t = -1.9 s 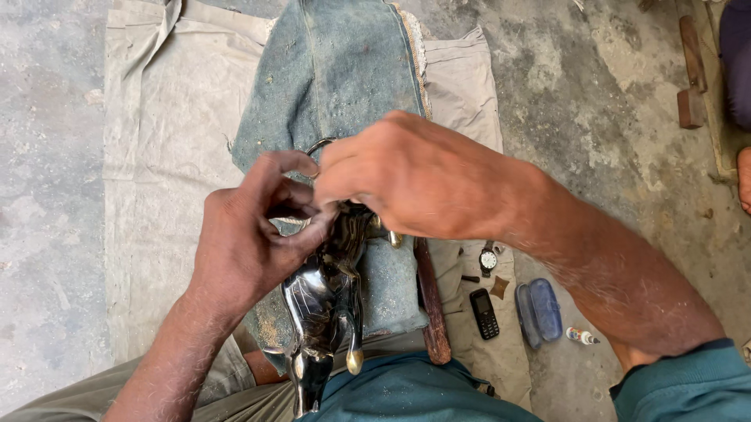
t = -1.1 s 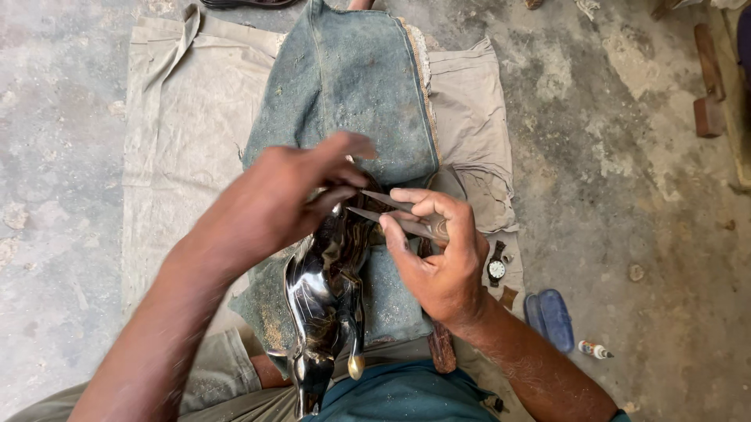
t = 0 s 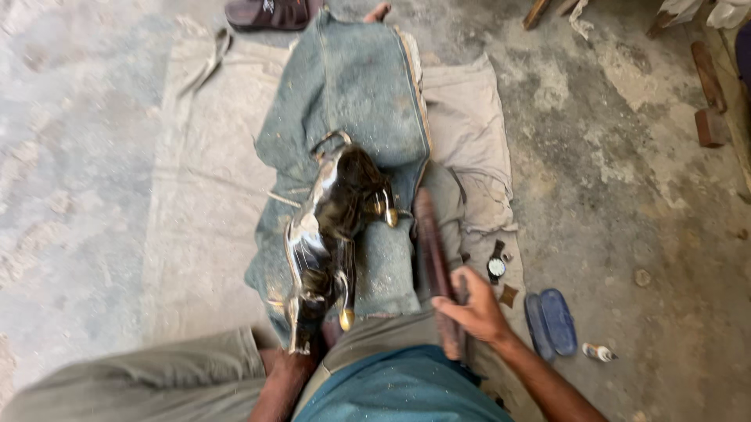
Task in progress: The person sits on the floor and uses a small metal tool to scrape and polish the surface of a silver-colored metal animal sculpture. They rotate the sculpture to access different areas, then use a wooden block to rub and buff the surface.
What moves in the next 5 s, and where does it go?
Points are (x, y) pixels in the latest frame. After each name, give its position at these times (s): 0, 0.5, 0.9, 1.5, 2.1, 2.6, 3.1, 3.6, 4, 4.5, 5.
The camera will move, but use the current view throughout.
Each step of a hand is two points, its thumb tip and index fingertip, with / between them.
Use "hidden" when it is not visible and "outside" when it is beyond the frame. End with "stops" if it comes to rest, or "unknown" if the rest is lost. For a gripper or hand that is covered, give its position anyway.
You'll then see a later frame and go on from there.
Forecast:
metal divider compass: hidden hidden hidden (422, 132) (338, 153) (338, 172) (342, 173) (342, 170) (340, 174) (354, 163) (368, 153)
left hand: (313, 351)/(309, 347) (328, 369)/(325, 362) (315, 375)/(317, 363) (304, 197)/(312, 174) (339, 193)/(342, 170) (340, 198)/(354, 170) (341, 198)/(353, 174) (342, 196)/(355, 170) (343, 196)/(350, 172) (330, 228)/(288, 186) (347, 177)/(340, 141)
right hand: (436, 299)/(449, 284) (464, 367)/(482, 359) (507, 321)/(524, 331) (407, 147)/(402, 108) (332, 177)/(324, 125) (343, 188)/(340, 155) (347, 189)/(336, 150) (353, 186)/(340, 149) (351, 176)/(353, 169) (312, 208)/(303, 196) (362, 156)/(353, 129)

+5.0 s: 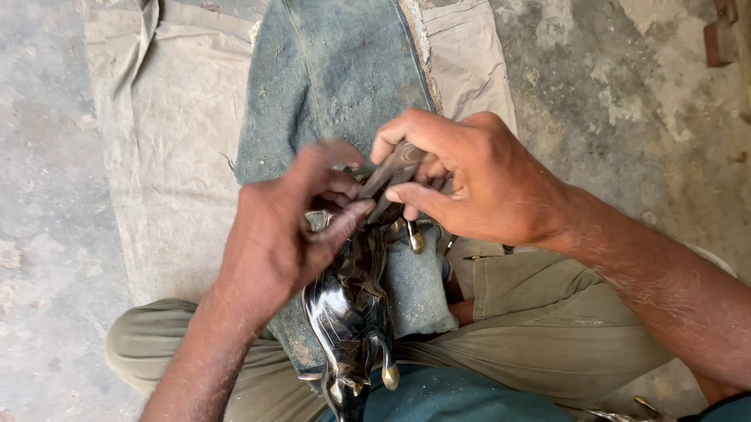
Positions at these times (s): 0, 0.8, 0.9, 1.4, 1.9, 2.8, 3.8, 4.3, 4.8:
silver metal bull sculpture: (350, 293) (348, 280) (348, 278) (351, 268) (341, 253) (348, 271) (370, 293) stops
metal divider compass: (387, 179) (401, 167) (384, 171) (475, 146) (481, 154) (460, 201) (340, 233) (348, 253) (367, 261)
left hand: (362, 208)/(346, 165) (302, 391)/(335, 352) (310, 385)/(359, 344) (380, 379)/(339, 325) (383, 325)/(306, 298) (402, 381)/(364, 350) (352, 276)/(342, 248) (350, 287)/(344, 261) (352, 287)/(364, 245)
right hand: (383, 189)/(368, 157) (422, 169)/(428, 165) (410, 178)/(410, 170) (496, 176)/(489, 150) (509, 172)/(514, 151) (477, 204)/(466, 176) (439, 187)/(414, 108) (547, 232)/(556, 211) (523, 261)/(538, 239)

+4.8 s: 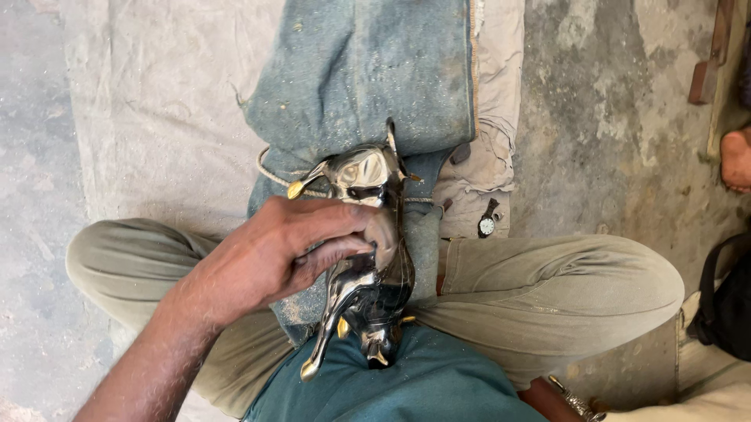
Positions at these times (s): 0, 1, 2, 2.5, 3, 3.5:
metal divider compass: (380, 232) (384, 192) (383, 204) (386, 205) (383, 206) (417, 229)
dark wooden stick: hidden (522, 107) (458, 351) stops
left hand: (360, 255)/(380, 215) (367, 233)/(381, 179) (364, 238)/(385, 193) (366, 240)/(371, 212) (365, 242)/(377, 206) (381, 246)/(425, 210)
right hand: (494, 249)/(512, 231) (581, 190)/(582, 90) (497, 327)/(504, 281) (428, 216)/(419, 136) (411, 237)/(400, 136) (412, 257)/(420, 205)

